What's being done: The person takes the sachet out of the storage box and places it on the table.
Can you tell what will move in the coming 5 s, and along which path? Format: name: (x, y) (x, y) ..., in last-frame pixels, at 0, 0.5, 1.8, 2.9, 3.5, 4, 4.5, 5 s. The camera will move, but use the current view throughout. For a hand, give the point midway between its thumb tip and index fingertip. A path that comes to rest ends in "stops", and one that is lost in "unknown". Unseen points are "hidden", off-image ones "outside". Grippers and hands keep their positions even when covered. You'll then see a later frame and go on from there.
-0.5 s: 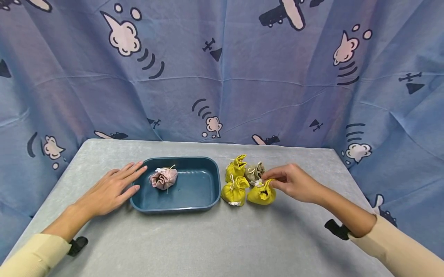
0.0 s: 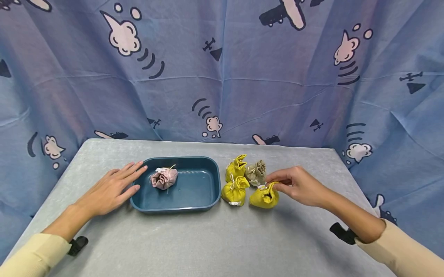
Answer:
right hand: (275, 184) (271, 189) (231, 165) (170, 176) (166, 177) (166, 178) (167, 179) (167, 175)

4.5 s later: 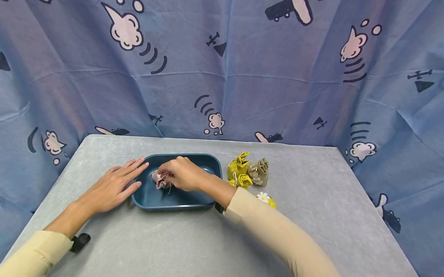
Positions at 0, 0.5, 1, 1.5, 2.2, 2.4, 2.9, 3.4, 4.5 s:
pink sachet: (162, 179) (165, 179) (176, 177) (190, 172) (219, 167) (227, 168) (250, 164) (273, 165) (293, 180)
right hand: (169, 177) (169, 173) (179, 167) (193, 160) (223, 151) (231, 153) (260, 147) (286, 150) (305, 166)

